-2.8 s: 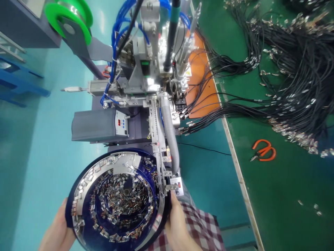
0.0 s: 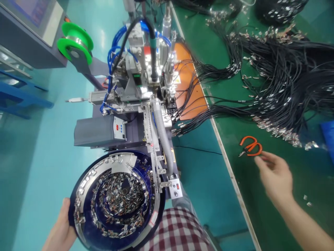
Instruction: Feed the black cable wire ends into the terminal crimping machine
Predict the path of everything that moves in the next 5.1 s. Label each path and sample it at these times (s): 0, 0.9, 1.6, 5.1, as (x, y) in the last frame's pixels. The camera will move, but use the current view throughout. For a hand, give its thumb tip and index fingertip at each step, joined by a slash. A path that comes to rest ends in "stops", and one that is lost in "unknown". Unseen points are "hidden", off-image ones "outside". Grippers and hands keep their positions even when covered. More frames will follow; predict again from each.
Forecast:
right hand: (253, 157)/(258, 153) (174, 190)/(161, 191) (167, 190)/(161, 189) unknown

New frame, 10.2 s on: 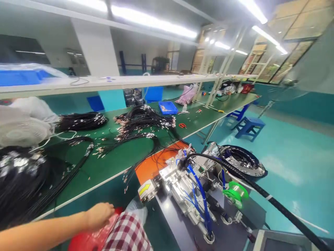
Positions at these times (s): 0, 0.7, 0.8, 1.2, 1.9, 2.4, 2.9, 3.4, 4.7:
black cable with stripped wire ends: hidden hidden hidden hidden hidden hidden hidden (154, 174) (151, 161)

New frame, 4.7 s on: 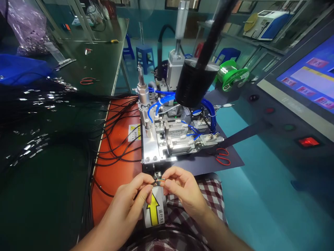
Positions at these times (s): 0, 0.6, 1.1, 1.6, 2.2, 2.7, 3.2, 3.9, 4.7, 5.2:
black cable with stripped wire ends: (105, 192) (103, 190) (102, 186) (103, 185) (104, 185) (102, 185) (100, 189) (101, 189) (102, 191) (104, 192)
left hand: (152, 187)/(155, 192) (157, 181)/(155, 184) (154, 178)/(154, 181) (155, 183)/(155, 187) (154, 184)/(154, 188) stops
right hand: (162, 183)/(163, 181) (156, 186)/(157, 189) (153, 184)/(154, 190) (158, 181)/(158, 184) (159, 181)/(158, 187) (157, 183)/(158, 191) (157, 182)/(159, 189) (157, 183)/(160, 188) (156, 182)/(158, 189) (162, 187)/(163, 196)

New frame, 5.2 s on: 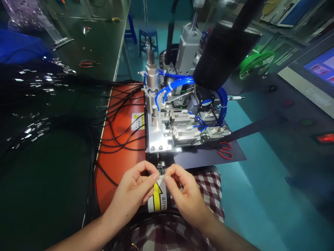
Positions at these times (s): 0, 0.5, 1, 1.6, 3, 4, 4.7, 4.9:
left hand: (160, 172)/(157, 178) (153, 171)/(161, 167) (153, 170)/(161, 164) (152, 170)/(161, 164) (155, 171)/(161, 165) (154, 171)/(161, 164) (150, 171)/(158, 167) (151, 169)/(157, 165)
right hand: (166, 176)/(167, 184) (168, 161)/(171, 167) (169, 161)/(169, 167) (169, 161)/(169, 166) (169, 161)/(171, 168) (170, 161)/(169, 166) (170, 165)/(169, 170) (168, 164)/(169, 169)

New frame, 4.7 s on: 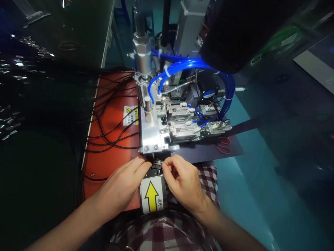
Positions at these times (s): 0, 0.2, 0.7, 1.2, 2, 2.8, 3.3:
right hand: (166, 165)/(165, 170) (164, 163)/(165, 169) (158, 159)/(160, 163) (161, 159)/(163, 163) (164, 159)/(163, 165) (167, 161)/(164, 163) (161, 158)/(163, 164)

